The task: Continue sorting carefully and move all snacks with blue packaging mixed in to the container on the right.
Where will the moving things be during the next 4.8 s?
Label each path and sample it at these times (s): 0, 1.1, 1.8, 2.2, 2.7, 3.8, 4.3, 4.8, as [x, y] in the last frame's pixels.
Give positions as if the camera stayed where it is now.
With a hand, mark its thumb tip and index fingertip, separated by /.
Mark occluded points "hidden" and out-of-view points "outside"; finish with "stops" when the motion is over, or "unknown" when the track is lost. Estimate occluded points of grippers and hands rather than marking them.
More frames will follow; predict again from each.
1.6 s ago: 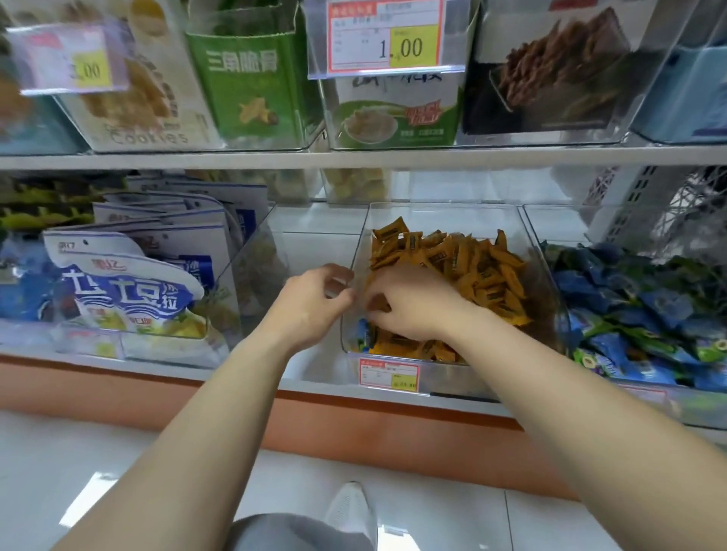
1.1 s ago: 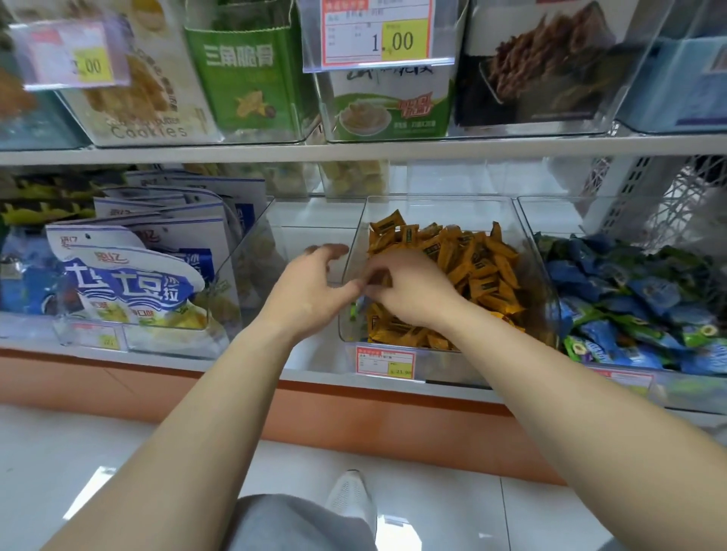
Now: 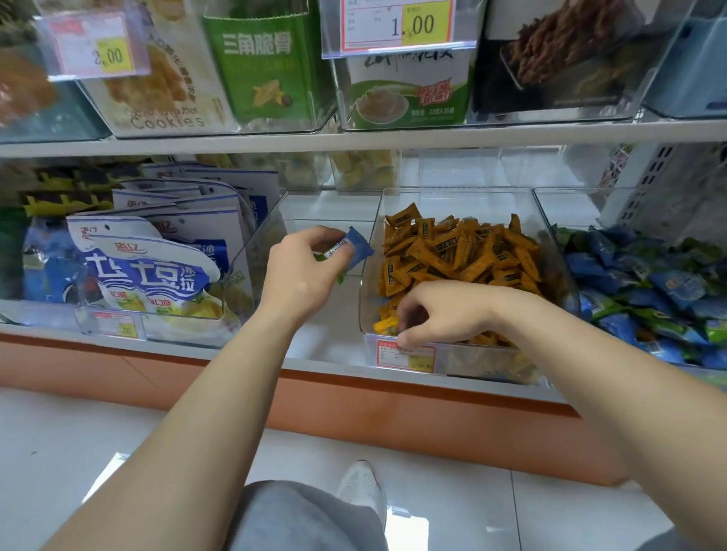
blue and green snack packet: [348, 250] [488, 262] [476, 303] [482, 299] [508, 257] [515, 274] [519, 269] [547, 248]
blue and green snack packet: hidden hidden hidden hidden [449, 276] [536, 265] [538, 257] [528, 218]
blue and green snack packet: hidden hidden hidden hidden hidden hidden [420, 308] [518, 247]
left hand: [348, 241]/[343, 229] [440, 290]/[426, 292] [449, 336]/[439, 321] [463, 332]/[451, 312] [450, 276]/[441, 263] [442, 326]/[430, 309] [422, 296]/[424, 290] [517, 240]/[517, 223]
right hand: [392, 340]/[406, 340] [490, 249]/[482, 222] [475, 290]/[460, 267] [481, 284]/[467, 259] [503, 252]/[496, 221] [509, 270]/[504, 232] [514, 268]/[510, 230] [549, 224]/[542, 205]

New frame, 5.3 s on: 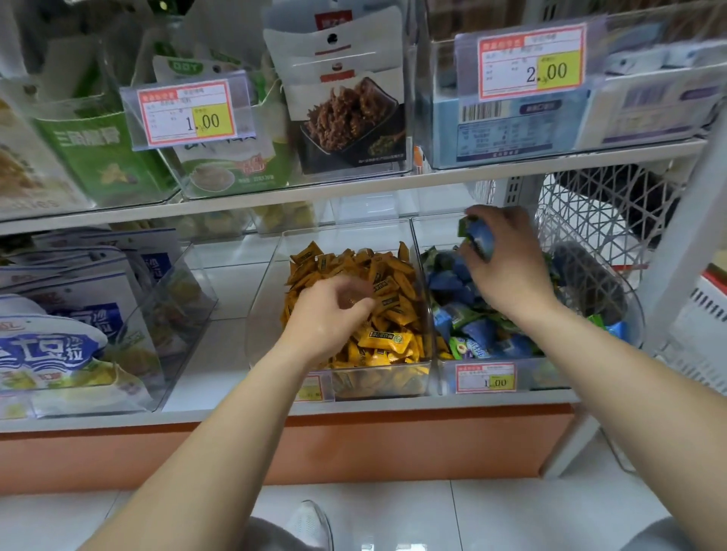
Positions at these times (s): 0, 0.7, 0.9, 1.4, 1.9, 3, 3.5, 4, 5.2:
blue and green snack packet: hidden hidden hidden hidden hidden [366, 353] [359, 313] [444, 247] hidden
left hand: [373, 296]/[376, 286] [357, 358]/[348, 340] [320, 338]/[320, 318] [328, 392]/[321, 372] [336, 407]/[323, 357] [341, 396]/[329, 373] [320, 330]/[322, 311] [334, 334]/[323, 331] [265, 330]/[255, 296]
right hand: [466, 243]/[468, 211] [354, 358]/[351, 351] [353, 398]/[362, 380] [370, 413]/[383, 388] [361, 409]/[374, 379] [355, 385]/[350, 360] [349, 320]/[342, 301] [433, 256]/[432, 244] [336, 321]/[331, 315]

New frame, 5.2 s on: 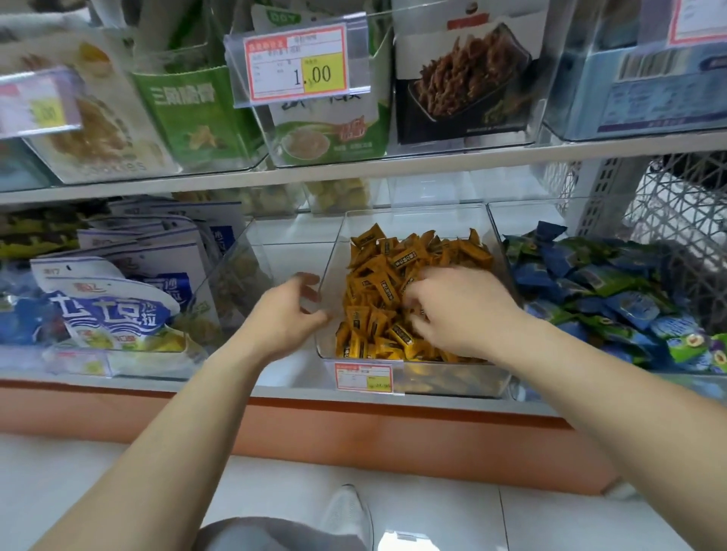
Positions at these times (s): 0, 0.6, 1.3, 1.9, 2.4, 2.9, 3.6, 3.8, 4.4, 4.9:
blue and green snack packet: hidden hidden [420, 353] [426, 356] [473, 246] hidden hidden hidden hidden hidden
left hand: [333, 312]/[322, 276] [327, 316]/[328, 281] [358, 286]/[345, 252] [405, 340]/[399, 304] [408, 328]/[400, 310] [468, 247]/[462, 228] [453, 313]/[455, 286] [424, 320]/[421, 300] [500, 309]/[489, 276] [431, 290]/[437, 278]
right hand: [411, 310]/[404, 303] [402, 349]/[411, 352] [424, 350]/[406, 347] [425, 358]/[420, 349] [488, 247]/[471, 233] [489, 283]/[493, 243] [498, 285]/[498, 235] stops

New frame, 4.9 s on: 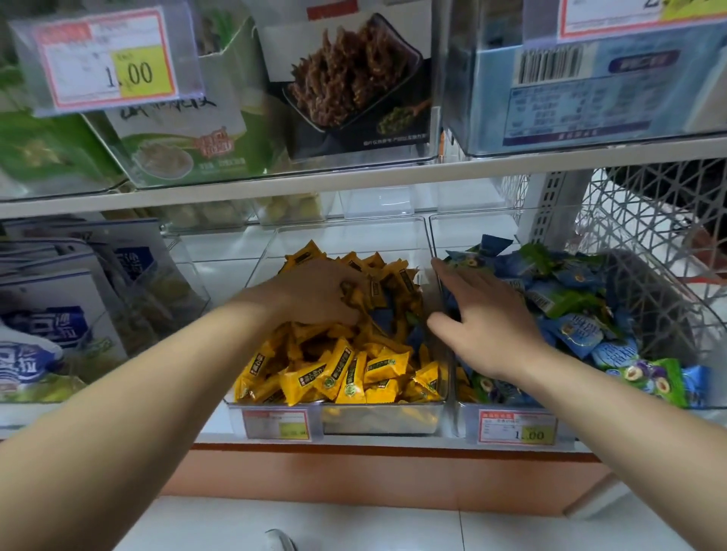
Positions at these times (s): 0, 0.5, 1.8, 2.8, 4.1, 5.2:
blue and green snack packet: [384, 320] hidden [388, 274] hidden hidden hidden
left hand: [363, 315]/[369, 302] [400, 309]/[403, 302] [383, 262]/[376, 250] [385, 287]/[384, 279] [381, 310]/[376, 275] [365, 307]/[360, 275]
right hand: [429, 311]/[432, 255] [432, 309]/[433, 254] [388, 282]/[392, 237] [412, 318]/[422, 260] [419, 314]/[425, 260] [386, 287]/[378, 269]

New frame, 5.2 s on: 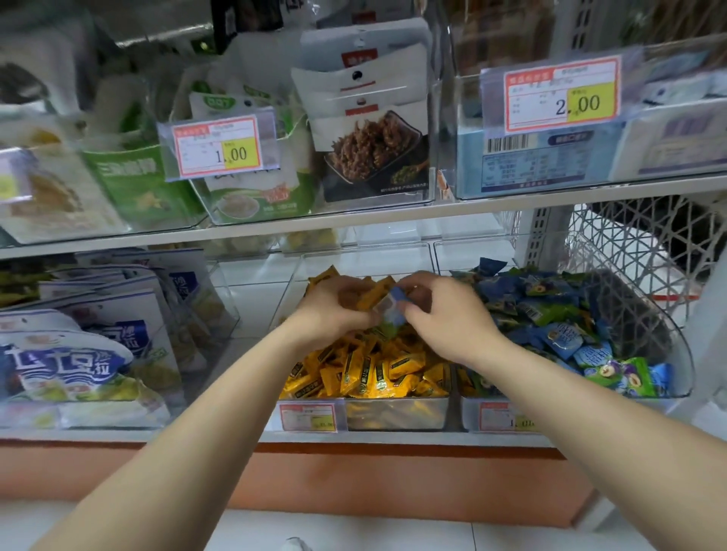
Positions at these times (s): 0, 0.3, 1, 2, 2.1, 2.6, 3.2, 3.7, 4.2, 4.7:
blue and green snack packet: [393, 308] [468, 275] hidden hidden hidden hidden hidden hidden hidden hidden
blue and green snack packet: hidden hidden hidden hidden hidden [340, 301] [341, 301] [342, 289] [451, 276] hidden
left hand: [381, 317]/[376, 292] [342, 328]/[340, 310] [324, 336]/[313, 310] [363, 350]/[356, 331] [363, 349]/[356, 332] [362, 348]/[358, 332] [362, 348]/[357, 334] [361, 347]/[358, 333] [381, 348]/[370, 321] [278, 321]/[272, 305]
right hand: [398, 300]/[391, 286] [470, 274]/[465, 269] [326, 330]/[309, 310] [370, 309]/[391, 305] [357, 290]/[364, 290] [380, 303]/[406, 303] [346, 313]/[354, 305] [345, 307]/[346, 295] [460, 268]/[462, 282] [299, 319]/[300, 305]

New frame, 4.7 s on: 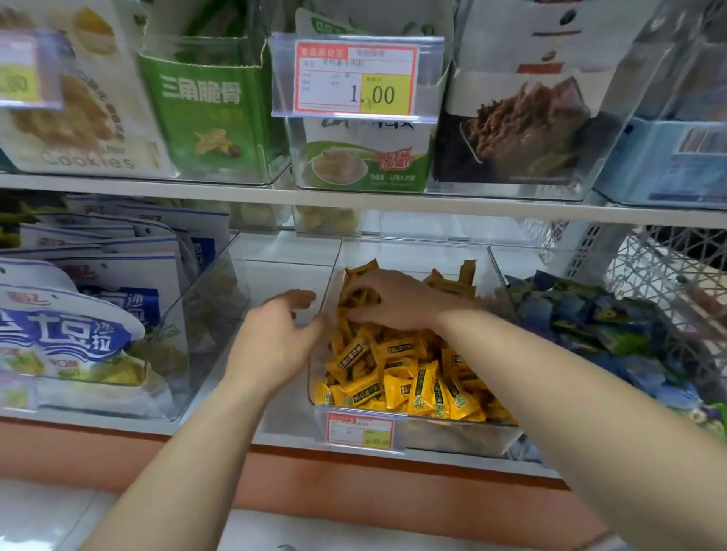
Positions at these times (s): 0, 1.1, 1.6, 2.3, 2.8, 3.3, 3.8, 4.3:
blue and green snack packet: hidden [378, 325] hidden hidden [538, 270] hidden hidden hidden
left hand: [325, 312]/[315, 292] [323, 330]/[320, 302] [327, 330]/[325, 309] [330, 324]/[324, 312] [390, 320]/[385, 282] [442, 353]/[403, 334] [359, 306]/[363, 296] [328, 336]/[325, 312]
right hand: [344, 313]/[340, 295] [399, 330]/[403, 334] [363, 335]/[373, 323] [366, 327]/[374, 321] [550, 266]/[538, 262] [427, 294]/[425, 297] [354, 292]/[347, 299] [373, 348]/[380, 329]

